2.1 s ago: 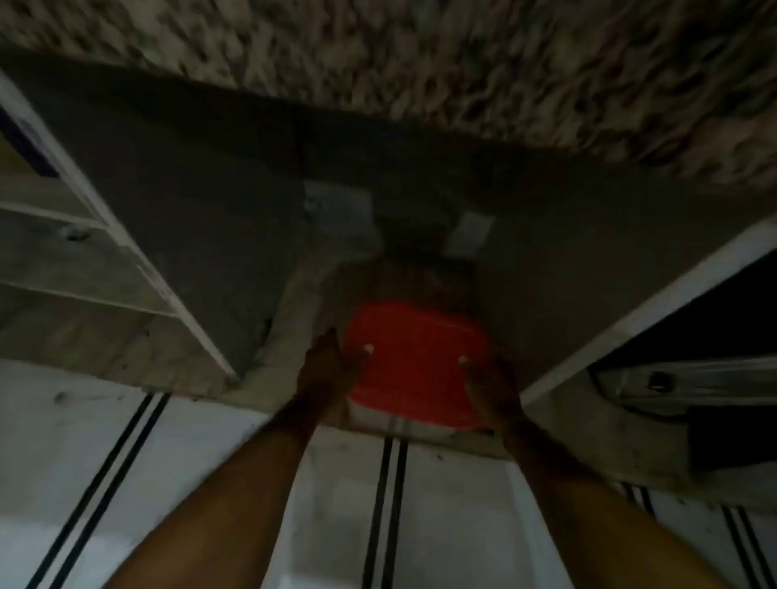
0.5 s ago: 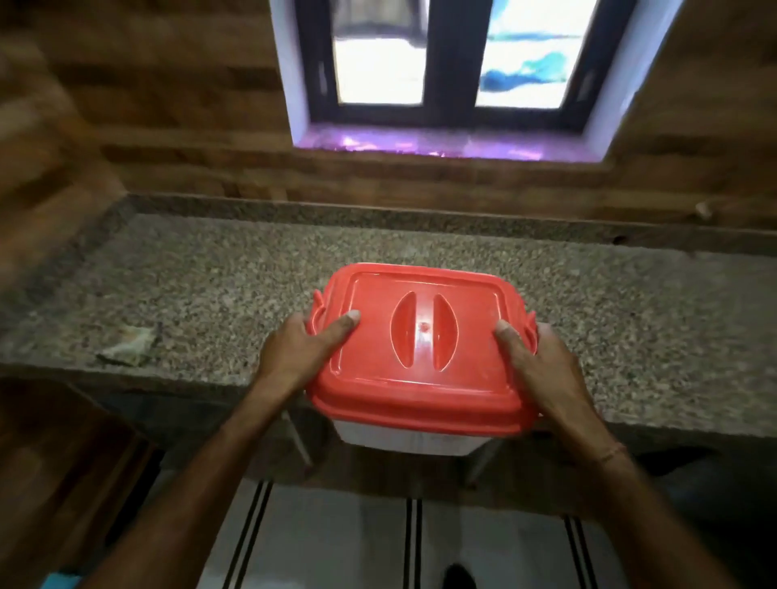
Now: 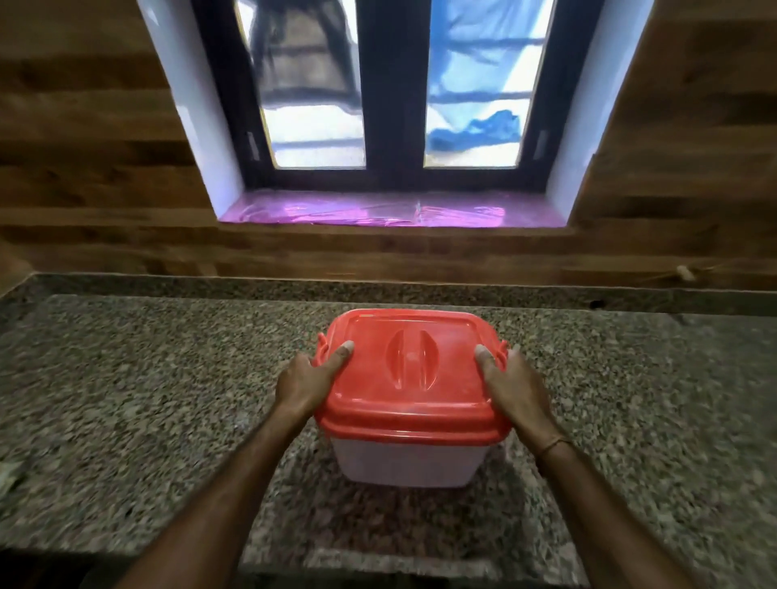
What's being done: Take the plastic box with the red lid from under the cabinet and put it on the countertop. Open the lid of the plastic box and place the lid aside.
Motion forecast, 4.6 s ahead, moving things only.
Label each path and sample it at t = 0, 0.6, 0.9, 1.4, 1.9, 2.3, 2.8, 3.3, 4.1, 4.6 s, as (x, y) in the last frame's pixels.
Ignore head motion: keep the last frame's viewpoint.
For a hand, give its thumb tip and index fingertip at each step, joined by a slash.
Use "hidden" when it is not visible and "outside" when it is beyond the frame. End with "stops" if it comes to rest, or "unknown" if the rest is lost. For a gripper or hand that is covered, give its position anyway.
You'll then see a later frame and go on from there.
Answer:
translucent plastic box: (409, 457) (408, 413) (396, 365) stops
red plastic lid: (412, 367) (407, 342) (401, 336) (400, 335) (388, 329) (440, 303) (609, 353) (563, 411) (554, 398) (554, 398)
left hand: (352, 339)/(329, 368) (315, 334)/(326, 363) (345, 313)/(336, 315) (343, 308)/(323, 305) (339, 304)/(311, 295) (385, 273)/(352, 257) (531, 311)/(479, 290) (513, 334)/(476, 295) (486, 321)/(442, 289) (179, 329)/(125, 291)
right hand: (478, 343)/(493, 357) (473, 316)/(481, 334) (484, 309)/(466, 343) (477, 309)/(467, 324) (461, 307)/(466, 311) (510, 288)/(522, 295) (659, 342)/(656, 348) (603, 394)/(627, 403) (559, 331)/(570, 321) (284, 264)/(296, 251)

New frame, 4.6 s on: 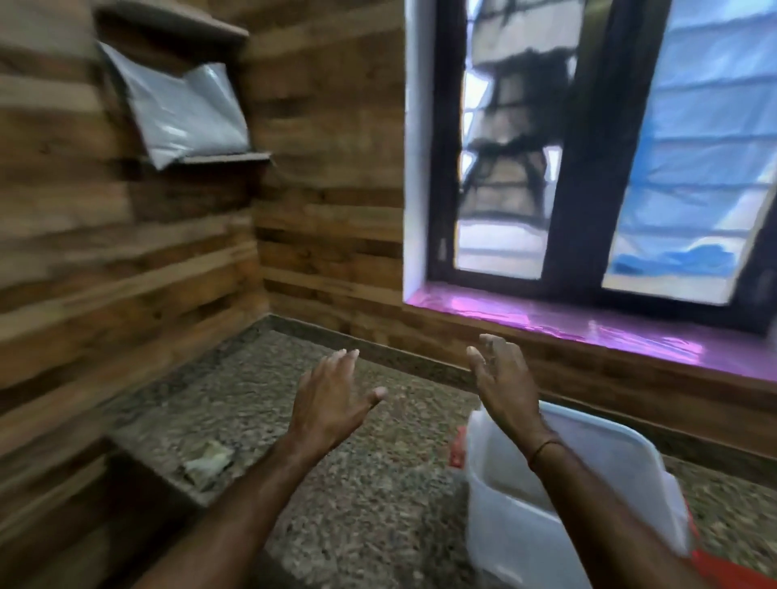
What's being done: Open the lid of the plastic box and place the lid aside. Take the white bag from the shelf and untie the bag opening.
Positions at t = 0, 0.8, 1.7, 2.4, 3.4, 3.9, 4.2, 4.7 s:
white zip bag: (185, 112) (185, 112) (185, 132) (183, 108) (355, 400) (342, 453) (329, 450) (324, 440)
left hand: (385, 385)/(354, 346) (178, 158)/(157, 153) (127, 57)/(106, 42) (104, 37)/(97, 43) (294, 364)/(289, 371) (276, 436)/(263, 444) (262, 423)/(254, 427) (249, 415)/(252, 413)
right hand: (472, 353)/(480, 343) (250, 162)/(258, 161) (185, 88)/(178, 60) (218, 56)/(226, 63) (401, 358)/(416, 355) (400, 403)/(397, 403) (301, 436)/(304, 413) (267, 419)/(275, 433)

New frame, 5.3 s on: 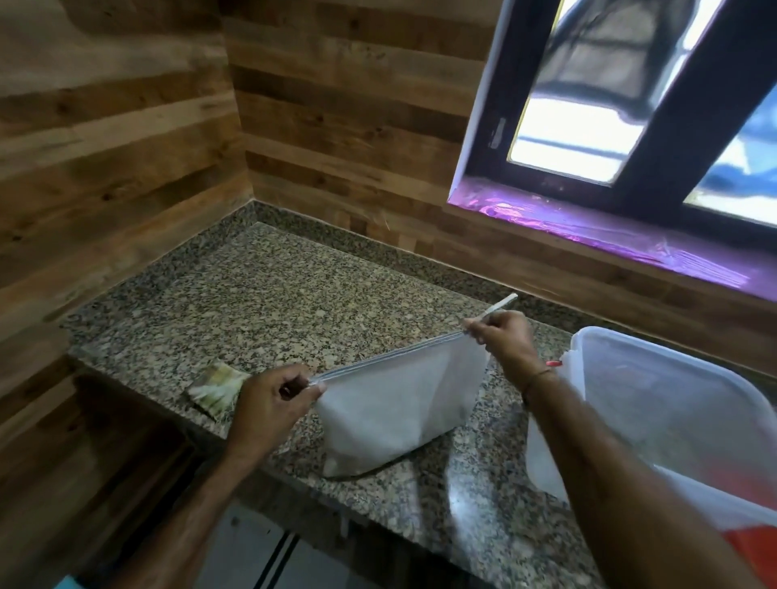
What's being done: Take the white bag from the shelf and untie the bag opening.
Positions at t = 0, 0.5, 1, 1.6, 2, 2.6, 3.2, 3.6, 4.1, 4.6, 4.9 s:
white zip bag: (398, 401) (404, 395) (399, 392) (392, 398) (396, 403) (386, 396) (378, 392) (370, 390) (367, 393) (368, 397) (367, 401)
left hand: (320, 386)/(305, 399) (353, 373)/(326, 373) (321, 372)/(308, 382) (287, 371)/(299, 383) (304, 384)/(303, 376) (294, 395)/(306, 409) (290, 393)/(291, 412) (278, 402)/(284, 391) (286, 404)/(288, 400) (310, 382)/(317, 408) (299, 395)/(301, 422)
right hand: (461, 323)/(468, 334) (499, 314)/(506, 326) (502, 319)/(492, 328) (499, 312)/(485, 332) (472, 336)/(472, 338) (484, 365)/(461, 351) (465, 349)/(466, 351) (465, 366)/(453, 357) (457, 357)/(449, 354) (413, 357)/(428, 383) (424, 369)/(431, 381)

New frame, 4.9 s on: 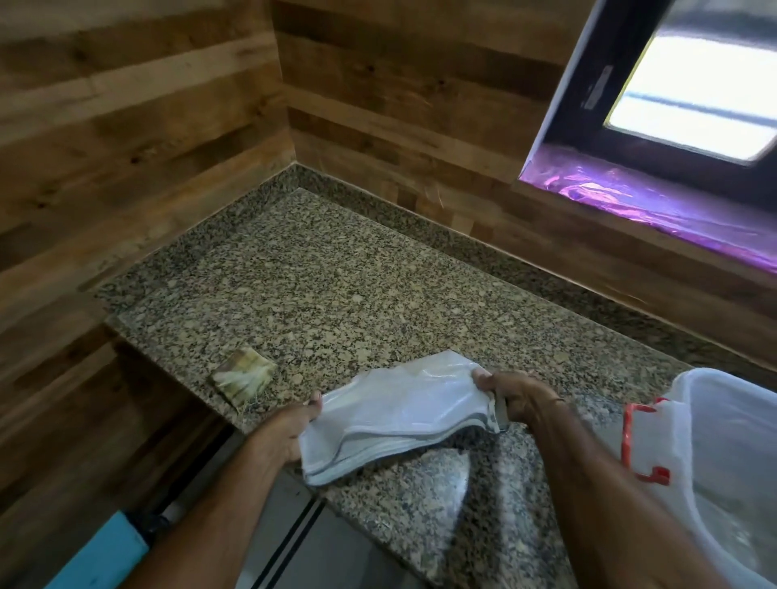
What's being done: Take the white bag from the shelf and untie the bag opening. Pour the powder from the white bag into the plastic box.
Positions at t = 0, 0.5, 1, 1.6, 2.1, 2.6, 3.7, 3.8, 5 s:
white zip bag: (398, 410) (420, 364) (766, 337) outside outside outside outside outside outside
left hand: (324, 398)/(324, 427) (336, 333)/(342, 352) (654, 266)/(672, 292) outside/(776, 452) (756, 453)/(765, 453) (764, 366)/(689, 375) outside/(758, 410) outside/(758, 410) outside
right hand: (467, 381)/(474, 392) (513, 335)/(509, 346) outside outside outside outside outside outside outside

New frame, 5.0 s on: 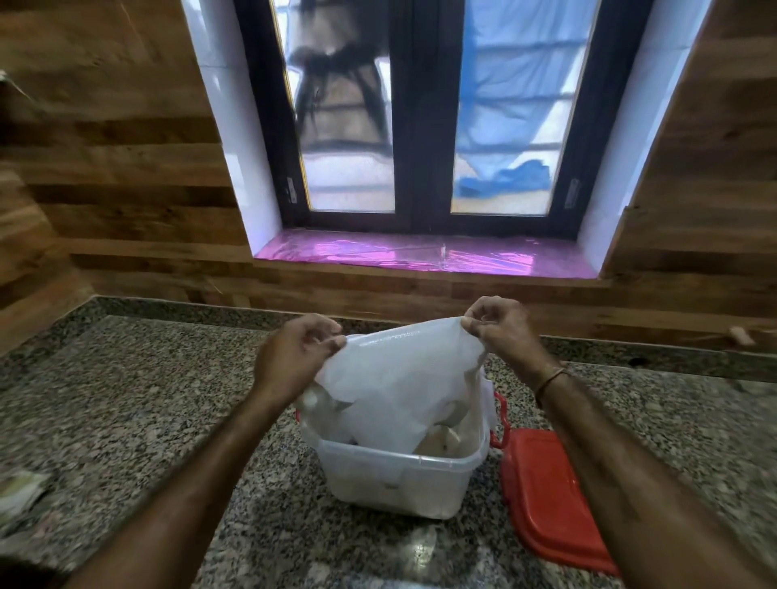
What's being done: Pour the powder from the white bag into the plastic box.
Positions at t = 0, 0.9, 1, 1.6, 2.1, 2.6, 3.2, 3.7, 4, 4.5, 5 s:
white zip bag: (395, 379) (400, 368) (397, 364) (403, 371) (402, 378) (408, 385) (403, 373) (402, 385) (405, 381) (398, 375) (403, 363)
left hand: (344, 337)/(336, 331) (403, 308)/(401, 317) (398, 306)/(398, 315) (413, 313)/(407, 321) (419, 329)/(409, 336) (434, 343)/(423, 348) (406, 319)/(398, 329) (429, 337)/(418, 340) (382, 345)/(364, 348) (358, 325)/(340, 311) (358, 333)/(292, 289)
right hand: (460, 321)/(465, 325) (469, 291)/(458, 281) (468, 317)/(454, 306) (484, 292)/(473, 276) (473, 301)/(475, 300) (497, 311)/(487, 311) (496, 296)/(485, 291) (449, 320)/(452, 311) (468, 317)/(472, 325) (417, 312)/(428, 319) (383, 291)/(389, 299)

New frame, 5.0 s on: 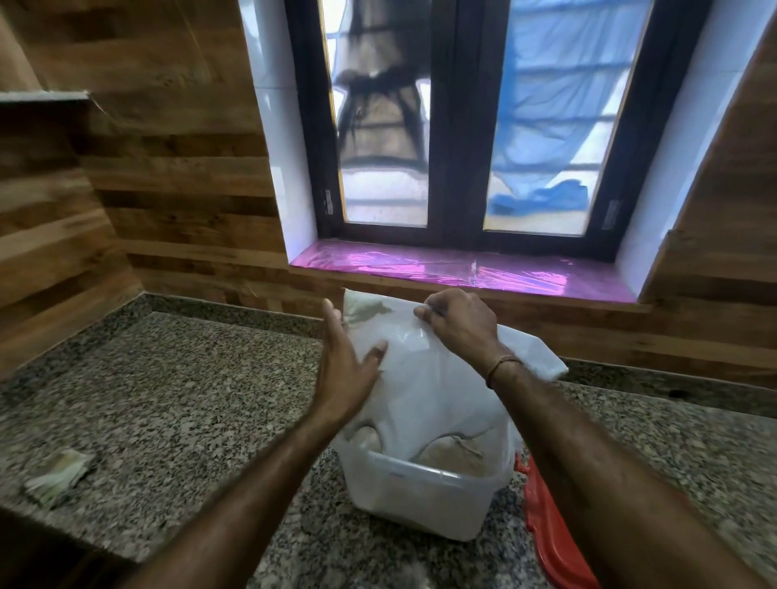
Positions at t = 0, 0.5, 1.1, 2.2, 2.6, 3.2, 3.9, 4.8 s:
white zip bag: (431, 376) (436, 377) (430, 373) (431, 372) (419, 362) (419, 362) (408, 359) (421, 353)
left hand: (389, 344)/(330, 298) (393, 332)/(317, 304) (373, 322)/(347, 311) (372, 352)/(365, 334) (346, 345)/(347, 340) (342, 350)/(342, 339) (333, 350)/(333, 339) (342, 356)/(343, 348)
right hand: (415, 305)/(420, 314) (428, 305)/(430, 311) (431, 299)/(437, 311) (430, 310)/(445, 324) (483, 320)/(487, 315) (499, 353)/(501, 346) (484, 365)/(480, 356) (503, 367)/(499, 365)

